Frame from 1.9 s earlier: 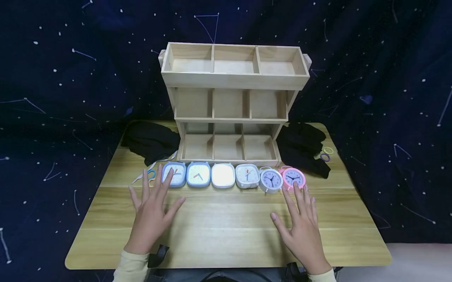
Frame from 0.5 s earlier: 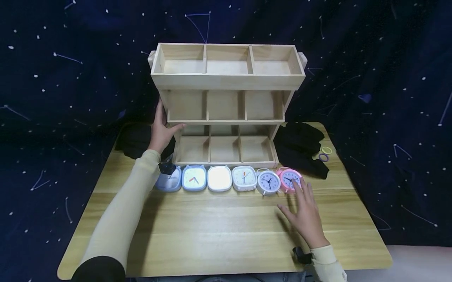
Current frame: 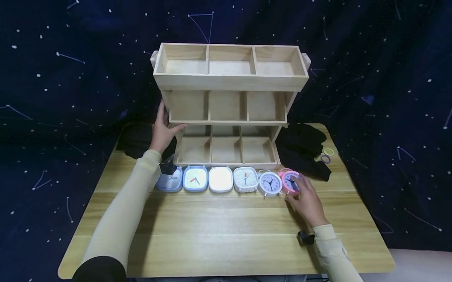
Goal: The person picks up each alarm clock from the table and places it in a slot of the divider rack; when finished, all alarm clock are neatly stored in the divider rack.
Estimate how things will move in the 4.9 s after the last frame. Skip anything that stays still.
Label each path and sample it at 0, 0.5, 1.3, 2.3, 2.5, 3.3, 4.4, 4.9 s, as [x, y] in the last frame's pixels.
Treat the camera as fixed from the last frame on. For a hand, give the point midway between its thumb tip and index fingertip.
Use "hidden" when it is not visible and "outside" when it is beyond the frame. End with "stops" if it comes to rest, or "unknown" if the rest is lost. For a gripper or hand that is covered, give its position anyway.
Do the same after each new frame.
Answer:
round pink alarm clock: [291, 182] [291, 181] [284, 167] [255, 151] stops
right hand: [293, 188] [292, 186] [288, 174] [257, 156] [258, 157] [261, 158] [271, 184] [267, 186]

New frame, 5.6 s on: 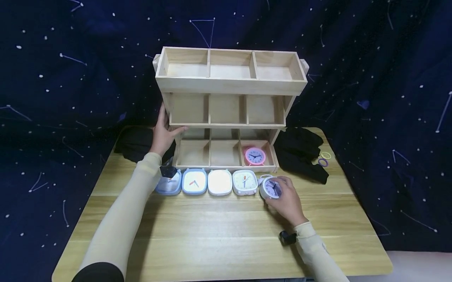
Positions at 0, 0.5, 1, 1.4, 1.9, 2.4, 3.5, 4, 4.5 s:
round pale blue alarm clock: [271, 188] [255, 164] [229, 153] [224, 156] stops
right hand: [272, 189] [258, 172] [230, 158] [224, 159] [224, 162] [230, 164] [245, 188] stops

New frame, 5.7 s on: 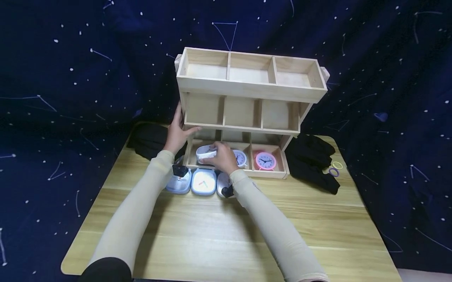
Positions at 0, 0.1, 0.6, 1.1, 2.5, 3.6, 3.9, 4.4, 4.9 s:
square white alarm clock: [224, 185] [224, 185] [224, 185] [224, 185] [230, 185] [258, 164] [282, 130] [280, 114] [279, 114]
right hand: [208, 155] [206, 155] [205, 159] [211, 160] [229, 187] [260, 165] [284, 131] [280, 115] [279, 117]

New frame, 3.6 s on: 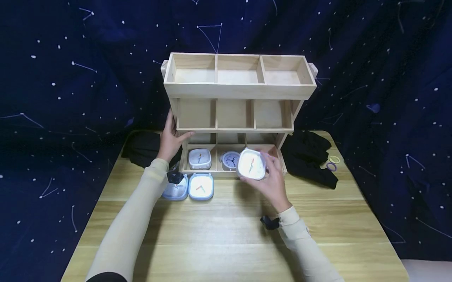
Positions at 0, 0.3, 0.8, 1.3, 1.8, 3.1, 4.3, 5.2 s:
square white alarm clock: [252, 164] [273, 129] [272, 113] stops
square blue alarm clock: [201, 186] [201, 186] [201, 186] [201, 186] [201, 186] [199, 187] [228, 155] [231, 114]
right hand: [254, 166] [276, 130] [272, 114] [271, 116] [259, 127] [199, 187] [231, 155] [229, 120]

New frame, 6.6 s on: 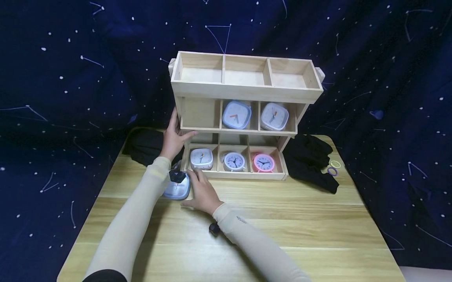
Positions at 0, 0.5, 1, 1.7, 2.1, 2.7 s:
square blue alarm clock: [177, 186] [175, 187] [189, 194] [218, 158] [208, 116] [201, 113]
right hand: [185, 187] [179, 188] [193, 195] [221, 163] [212, 124] [202, 122]

